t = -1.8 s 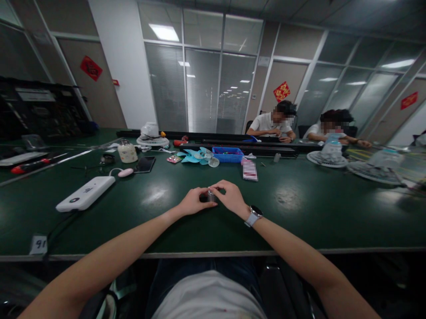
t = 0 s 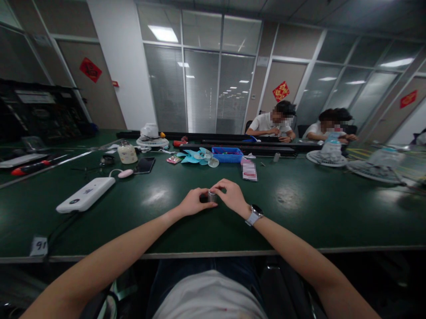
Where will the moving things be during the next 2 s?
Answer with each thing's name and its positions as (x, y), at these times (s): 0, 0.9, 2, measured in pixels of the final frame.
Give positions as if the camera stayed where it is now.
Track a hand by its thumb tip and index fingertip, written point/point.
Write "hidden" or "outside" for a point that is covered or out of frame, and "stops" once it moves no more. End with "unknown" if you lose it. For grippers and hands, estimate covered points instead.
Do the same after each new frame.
small silver cylindrical motor: (212, 197) (211, 196) (213, 188)
left hand: (217, 205)/(215, 197) (217, 206)/(216, 197) (216, 194)/(216, 190)
right hand: (213, 189)/(211, 192) (213, 190)/(211, 192) (211, 180)/(212, 182)

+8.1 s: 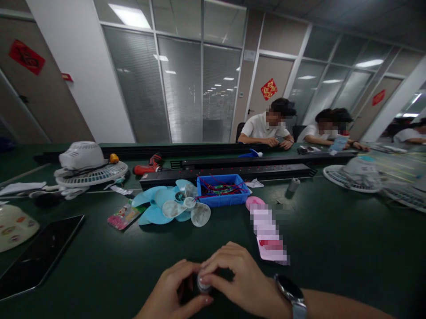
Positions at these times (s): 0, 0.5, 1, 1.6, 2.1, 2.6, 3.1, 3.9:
small silver cylindrical motor: (204, 284) (204, 282) (200, 299) (202, 299) (200, 283) (196, 284) (198, 279) (195, 280)
left hand: (209, 298)/(208, 279) (210, 298)/(208, 279) (205, 318)/(205, 297) outside/(207, 299) (202, 301)/(204, 277) (201, 299)/(202, 275) (202, 294)/(203, 272) (201, 296)/(201, 277)
right hand: (201, 282)/(200, 279) (204, 280)/(202, 281) (198, 300)/(200, 301) (202, 300)/(202, 296) (228, 251)/(226, 251) (239, 247)/(236, 243) (229, 259)/(227, 255) (197, 278)/(192, 280)

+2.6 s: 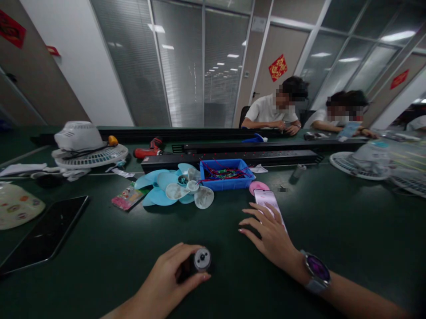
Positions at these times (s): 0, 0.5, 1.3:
right hand: (244, 229)/(240, 225) (234, 239)/(232, 236) (204, 257)/(198, 258)

